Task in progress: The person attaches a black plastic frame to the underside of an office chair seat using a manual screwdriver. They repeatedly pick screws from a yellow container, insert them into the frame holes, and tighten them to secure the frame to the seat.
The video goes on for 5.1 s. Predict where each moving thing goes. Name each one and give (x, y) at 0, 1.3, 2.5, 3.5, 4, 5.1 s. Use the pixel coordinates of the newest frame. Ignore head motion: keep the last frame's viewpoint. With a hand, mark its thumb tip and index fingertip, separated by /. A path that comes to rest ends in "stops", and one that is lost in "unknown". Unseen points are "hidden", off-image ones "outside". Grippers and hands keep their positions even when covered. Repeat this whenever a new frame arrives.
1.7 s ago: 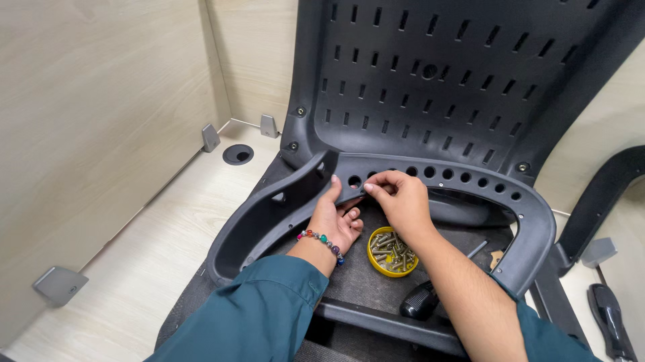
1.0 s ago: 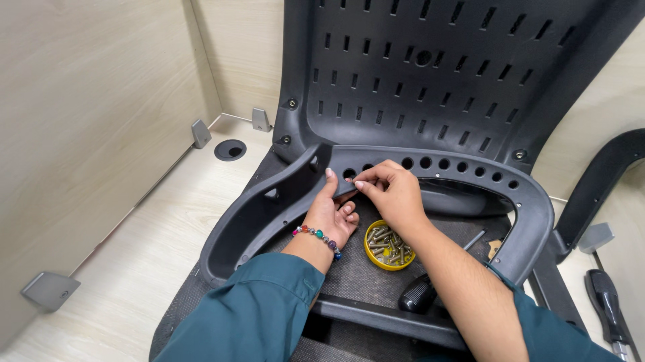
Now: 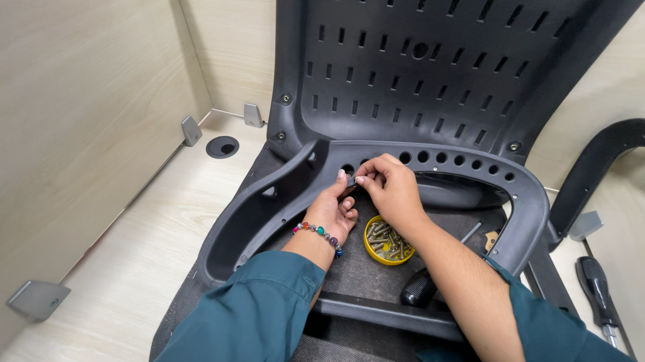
black plastic armrest frame with holes: (432, 158) (428, 159) (430, 165) (414, 164) (396, 162) (432, 163)
black-handled screwdriver: (425, 283) (425, 283) (447, 270) (425, 165) (412, 163) (395, 134)
left hand: (341, 170)/(345, 182) (350, 178)/(351, 188) (354, 183)/(346, 188) (351, 179)/(351, 190) (341, 174)/(353, 187) (344, 178)/(355, 185)
right hand: (360, 180)/(362, 175) (406, 214)/(397, 203) (467, 271)/(447, 250) (391, 169)/(406, 160) (382, 168)/(395, 158) (365, 145)/(377, 142)

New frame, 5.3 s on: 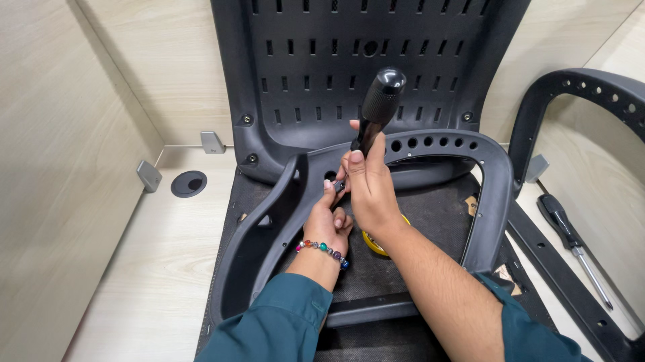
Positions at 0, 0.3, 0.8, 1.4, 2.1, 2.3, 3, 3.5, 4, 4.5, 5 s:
black-handled screwdriver: (370, 128) (368, 129) (356, 118) (355, 127) (391, 128) (378, 129) (382, 128) (368, 141) (361, 135) (387, 137) (363, 128)
right hand: (354, 149)/(354, 122) (353, 148)/(348, 134) (353, 140)/(341, 126) (351, 149)/(343, 136) (373, 138)/(368, 126) (369, 148)/(355, 143) (382, 134)/(355, 130) (338, 153)/(357, 147) (358, 148)/(336, 141) (353, 146)/(369, 147) (359, 146)/(341, 138)

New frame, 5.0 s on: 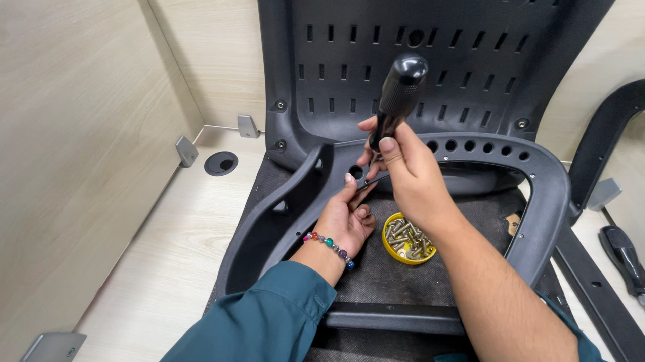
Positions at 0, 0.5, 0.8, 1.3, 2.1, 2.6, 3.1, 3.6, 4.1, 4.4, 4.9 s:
black plastic armrest frame with holes: (441, 146) (458, 144) (442, 146) (472, 147) (461, 146) (444, 146) (462, 146) stops
black-handled screwdriver: (389, 119) (403, 132) (394, 118) (438, 109) (409, 130) (398, 135) (378, 133) (401, 119) (369, 128) (379, 129) (381, 131)
right hand: (381, 138)/(364, 128) (366, 146)/(388, 141) (370, 142)/(371, 125) (410, 123)/(406, 118) (379, 152)/(386, 142) (364, 139)/(381, 146) (374, 160)/(362, 145) (365, 135)/(381, 137) (370, 147)/(355, 137) (357, 144)/(380, 145) (375, 148)/(359, 126)

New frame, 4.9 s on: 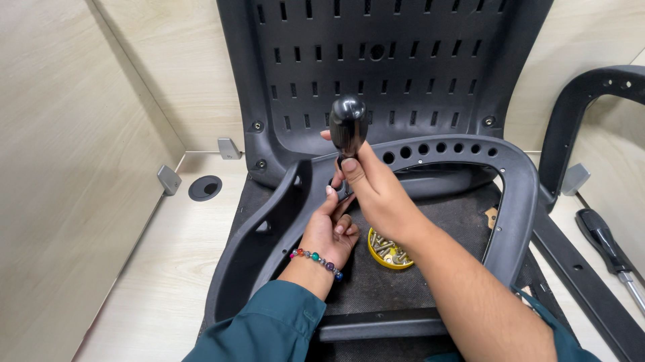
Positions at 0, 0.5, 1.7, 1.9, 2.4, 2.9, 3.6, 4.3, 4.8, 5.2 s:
black plastic armrest frame with holes: (432, 148) (435, 149) (428, 150) (427, 149) (428, 152) (426, 150) (380, 157) (434, 151) (428, 151) (428, 152)
black-handled screwdriver: (348, 144) (305, 164) (363, 156) (352, 160) (384, 130) (369, 152) (417, 142) (413, 136) (393, 137) (393, 139)
left hand: (327, 187)/(345, 194) (336, 186)/(347, 192) (322, 186)/(339, 193) (324, 186)/(342, 192) (323, 187)/(341, 196) (327, 185)/(342, 193) (327, 185)/(343, 195) (313, 182)/(344, 191) stops
right hand: (343, 161)/(327, 140) (297, 176)/(319, 165) (339, 184)/(351, 172) (326, 171)/(345, 171) (358, 151)/(353, 137) (341, 181)/(346, 161) (384, 134)/(390, 143) (395, 130)/(389, 132) (367, 153)/(372, 143) (366, 153)/(372, 144)

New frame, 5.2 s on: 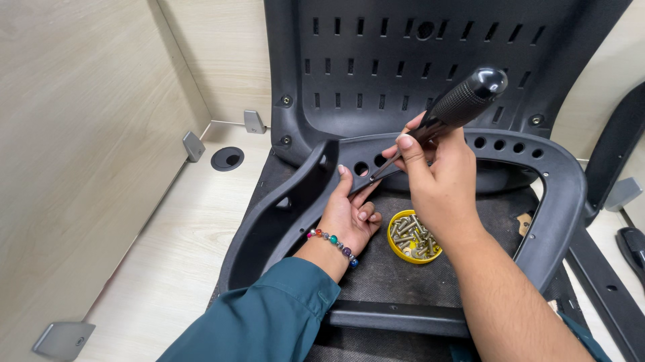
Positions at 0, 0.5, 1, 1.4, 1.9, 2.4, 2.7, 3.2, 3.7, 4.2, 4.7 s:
black plastic armrest frame with holes: (471, 142) (470, 143) (468, 145) (465, 140) (482, 140) (502, 127) (493, 144) stops
black-handled screwdriver: (435, 123) (392, 139) (400, 135) (512, 169) (579, 210) (581, 236) (576, 230) (567, 226) (536, 218) (548, 223) (529, 218)
small metal screw: (371, 179) (387, 176) (409, 172) (433, 167) stops
left hand: (338, 165)/(368, 175) (339, 166)/(371, 177) (339, 167)/(372, 180) (312, 187)/(342, 194) (328, 161)/(357, 168) (356, 149)/(371, 156) (378, 162)/(389, 180) (420, 226)/(429, 222) (409, 216)/(414, 218) (421, 233)/(431, 221) (409, 213)/(423, 205)
right hand: (403, 136)/(411, 126) (363, 158)/(387, 148) (368, 139)/(390, 145) (467, 156)/(479, 154) (535, 193)/(537, 198) (559, 212)/(552, 221) (551, 207)/(548, 214) (528, 203)/(538, 203) (503, 202)/(506, 205) (507, 204)/(512, 203) (488, 206)/(494, 203)

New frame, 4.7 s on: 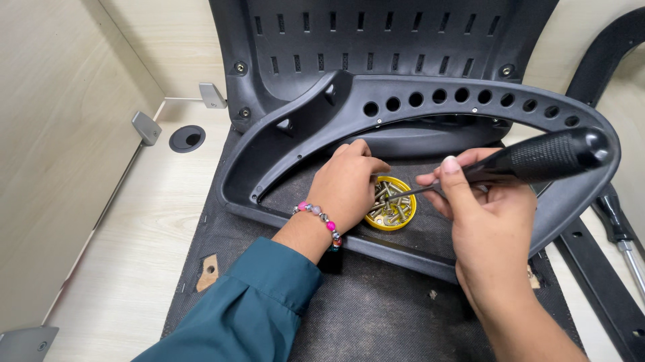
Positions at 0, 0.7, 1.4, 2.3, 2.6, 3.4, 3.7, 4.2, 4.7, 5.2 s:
black plastic armrest frame with holes: (450, 96) (450, 96) (450, 96) (450, 96) (450, 96) (450, 96) (450, 96) (450, 96) (447, 94) (409, 105)
black-handled screwdriver: (489, 171) (470, 169) (493, 170) (516, 176) (519, 177) (523, 178) (523, 178) (523, 178) (482, 134) (289, 124)
left hand: (373, 179)/(387, 169) (373, 180)/(385, 175) (373, 180)/(382, 178) (389, 190)/(383, 188) (383, 189)/(382, 187) (391, 198)/(390, 190) (387, 197)/(383, 192) (384, 188)/(379, 180) (300, 148)/(309, 163) (275, 140)/(290, 156)
right hand: (447, 162)/(454, 159) (427, 168)/(433, 166) (452, 160)/(456, 160) (477, 155)/(479, 156) (482, 155)/(486, 157) (484, 156)/(489, 158) (487, 155)/(491, 158) (486, 157)/(489, 157) (426, 118)/(424, 124) (288, 137)/(281, 123)

